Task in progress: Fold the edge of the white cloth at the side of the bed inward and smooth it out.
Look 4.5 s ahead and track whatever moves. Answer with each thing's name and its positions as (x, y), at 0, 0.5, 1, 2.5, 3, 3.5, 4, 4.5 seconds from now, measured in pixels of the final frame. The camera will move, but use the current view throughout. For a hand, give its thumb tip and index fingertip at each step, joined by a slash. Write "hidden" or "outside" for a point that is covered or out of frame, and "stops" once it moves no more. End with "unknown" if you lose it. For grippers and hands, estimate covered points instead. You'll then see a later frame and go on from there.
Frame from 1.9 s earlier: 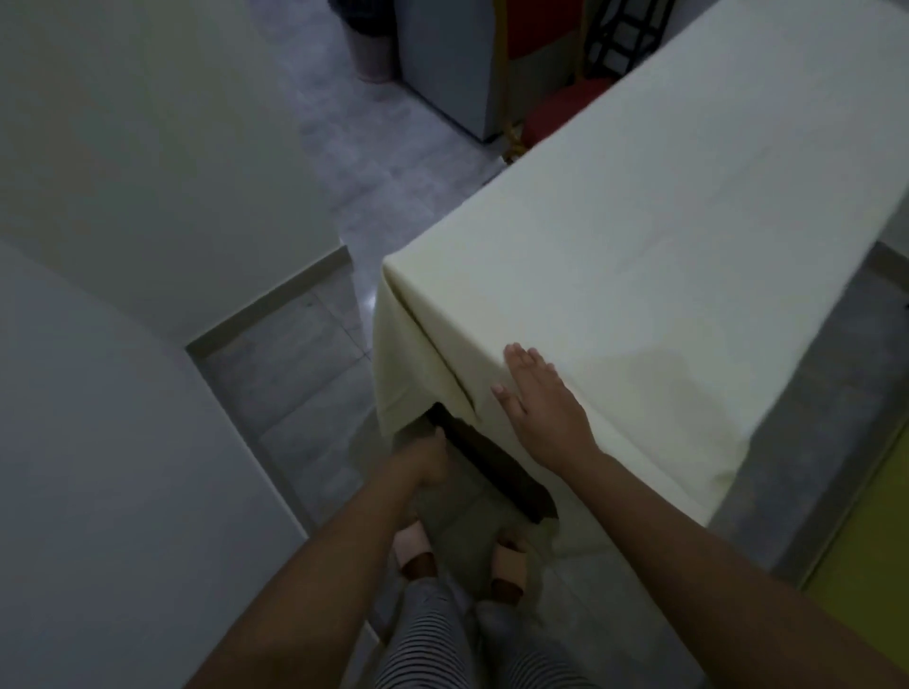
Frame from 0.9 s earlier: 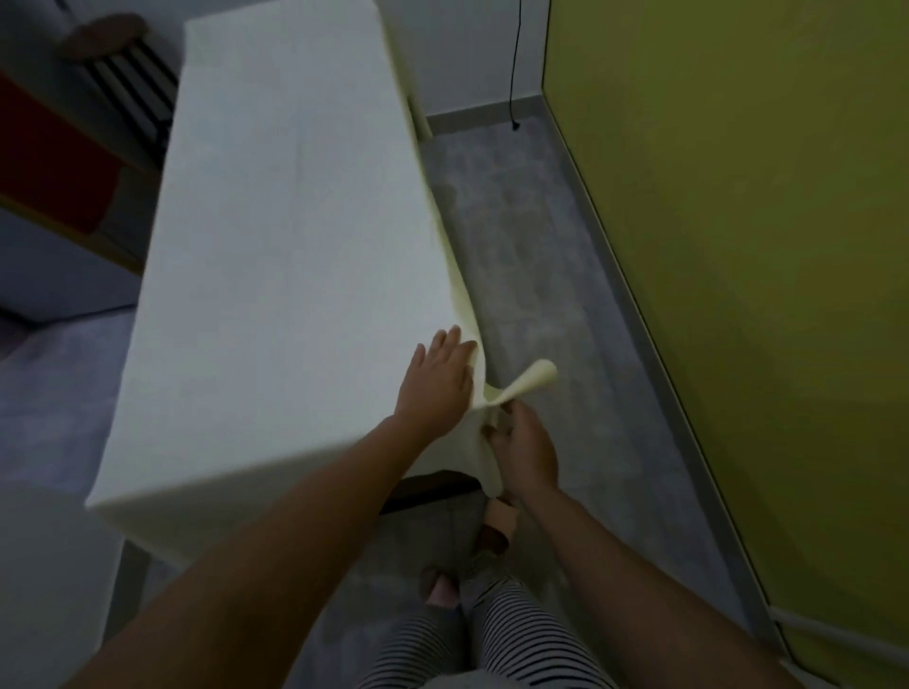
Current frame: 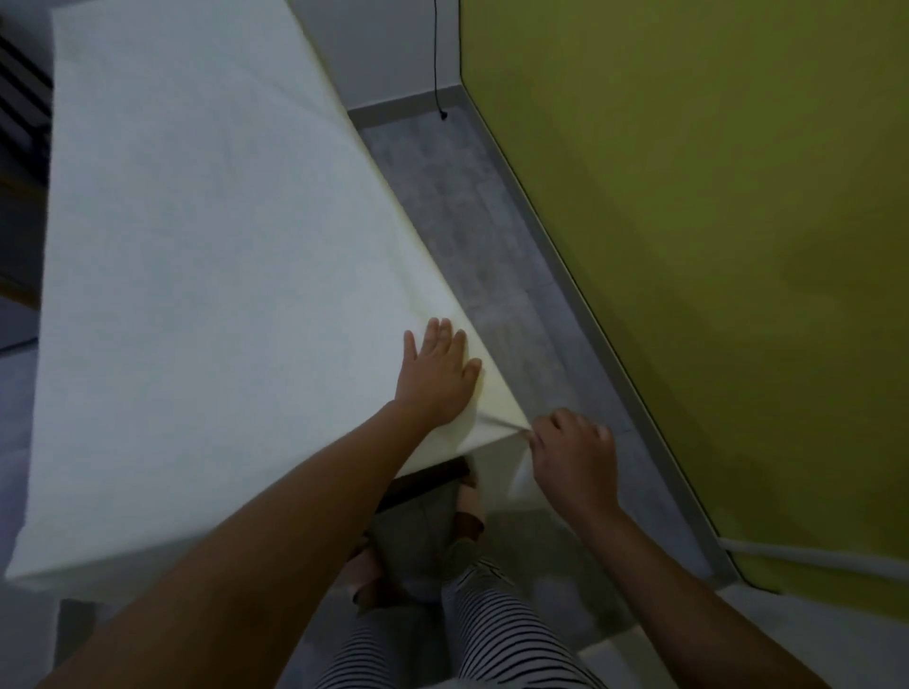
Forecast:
white tablecloth: (213, 249) (221, 247) (196, 265) (200, 280) (165, 263) (170, 281) (167, 265) (92, 262)
left hand: (473, 356)/(458, 324) (471, 337)/(468, 311) (466, 354)/(474, 341) (423, 396)/(442, 364) (325, 413)/(341, 376) (327, 424)/(338, 387) (274, 413)/(290, 380) (147, 426)/(151, 389)
right hand: (537, 435)/(541, 439) (455, 499)/(466, 489) (477, 428)/(463, 423) (413, 556)/(422, 541) (460, 494)/(465, 475) (453, 447)/(450, 468) (426, 479)/(422, 470) (332, 419)/(337, 392)

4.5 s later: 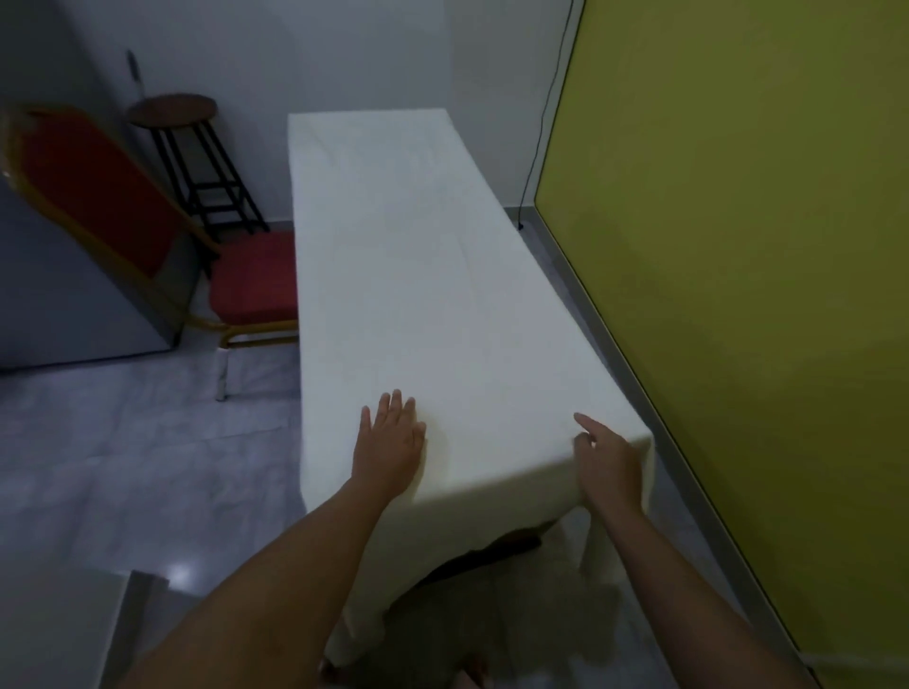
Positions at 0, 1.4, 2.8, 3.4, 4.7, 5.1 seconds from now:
white tablecloth: (419, 291) (359, 248) (377, 219) (370, 186) (361, 165) (362, 169)
left hand: (416, 420)/(409, 394) (266, 311)/(274, 296) (311, 196)/(323, 185) (294, 163)/(299, 155) (294, 145)/(295, 142) (287, 136)/(291, 146)
right hand: (584, 434)/(576, 415) (323, 332)/(353, 321) (322, 230)/(350, 230) (306, 192)/(331, 189) (292, 157)/(316, 160) (290, 152)/(315, 157)

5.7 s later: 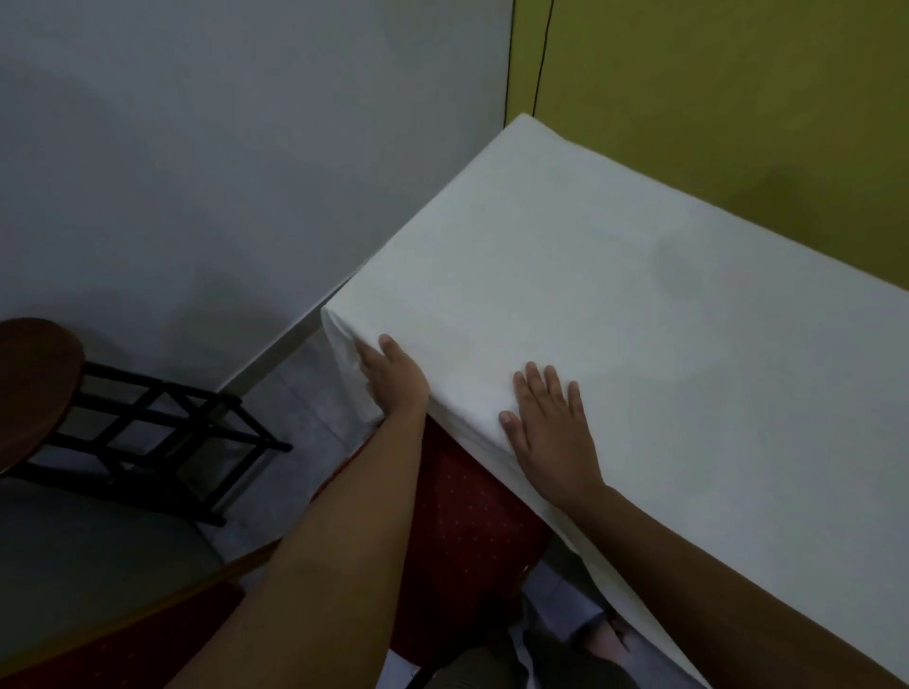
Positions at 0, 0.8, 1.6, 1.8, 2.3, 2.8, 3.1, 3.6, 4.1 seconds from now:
white tablecloth: (675, 376) (705, 388) (760, 411) (763, 438) (808, 452) outside outside (897, 504) (817, 493)
left hand: (381, 339)/(360, 340) (366, 340)/(346, 341) (468, 317)/(439, 289) (615, 385)/(611, 344) outside outside outside (761, 544)/(741, 486) (535, 455)/(508, 407)
right hand: (508, 411)/(520, 370) (511, 414)/(518, 372) (625, 369)/(648, 337) (716, 391)/(739, 365) outside outside outside outside (732, 557)/(765, 515)

